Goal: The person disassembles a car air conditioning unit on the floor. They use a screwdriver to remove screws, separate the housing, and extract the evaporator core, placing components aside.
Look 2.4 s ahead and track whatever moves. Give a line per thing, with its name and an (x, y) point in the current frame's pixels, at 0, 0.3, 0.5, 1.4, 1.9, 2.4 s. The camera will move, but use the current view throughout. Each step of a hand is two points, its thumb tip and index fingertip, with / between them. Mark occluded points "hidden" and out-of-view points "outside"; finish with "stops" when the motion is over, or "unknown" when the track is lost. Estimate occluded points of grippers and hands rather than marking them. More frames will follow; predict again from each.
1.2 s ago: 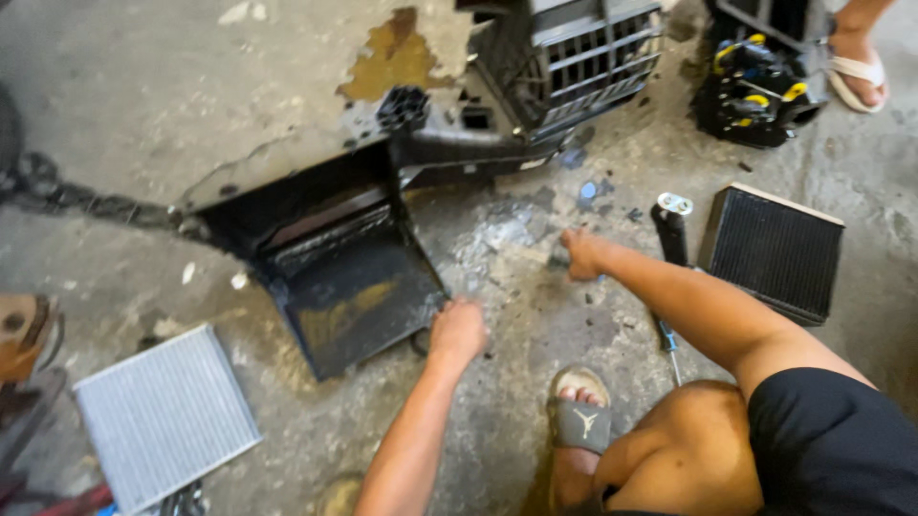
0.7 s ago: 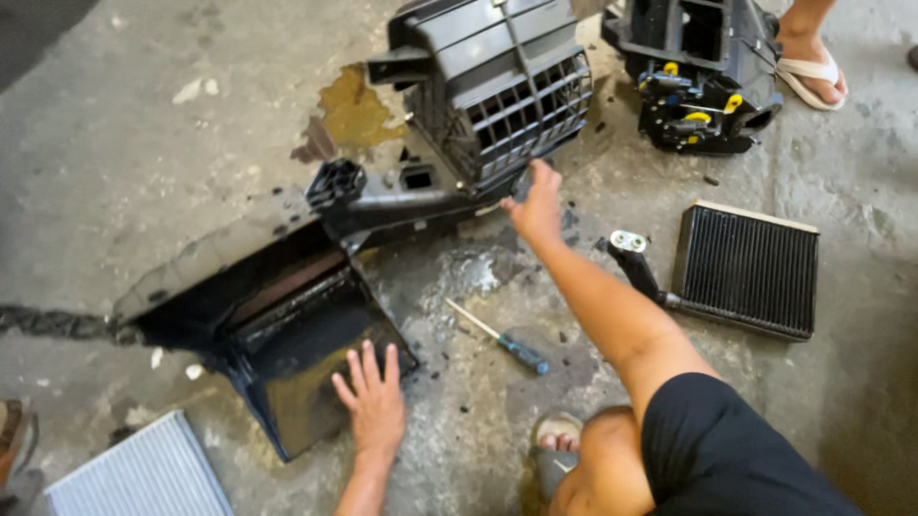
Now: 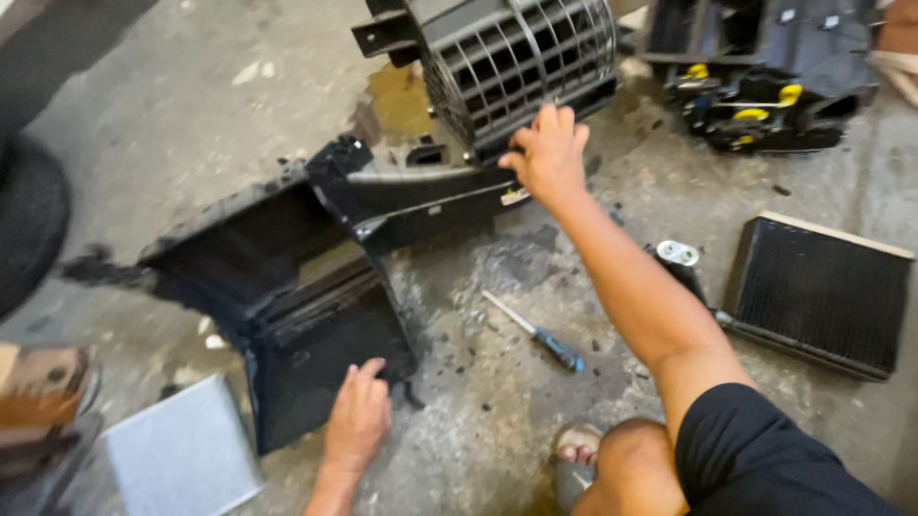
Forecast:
black plastic blower housing: (394, 208) (383, 246) (382, 239) (327, 193) (330, 184) (313, 183)
long blue-handled screwdriver: (689, 398) (689, 398) (689, 398) (689, 398) (693, 428) (529, 198)
left hand: (383, 399)/(382, 388) (304, 425)/(296, 400) (280, 391)/(266, 372) (170, 124)/(124, 111) (164, 135)/(122, 121) (169, 116)/(116, 91)
right hand: (501, 169)/(516, 152) (454, 167)/(470, 150) (469, 177)/(478, 146) (580, 354)/(600, 346) (658, 368)/(655, 351) (542, 248)/(561, 191)

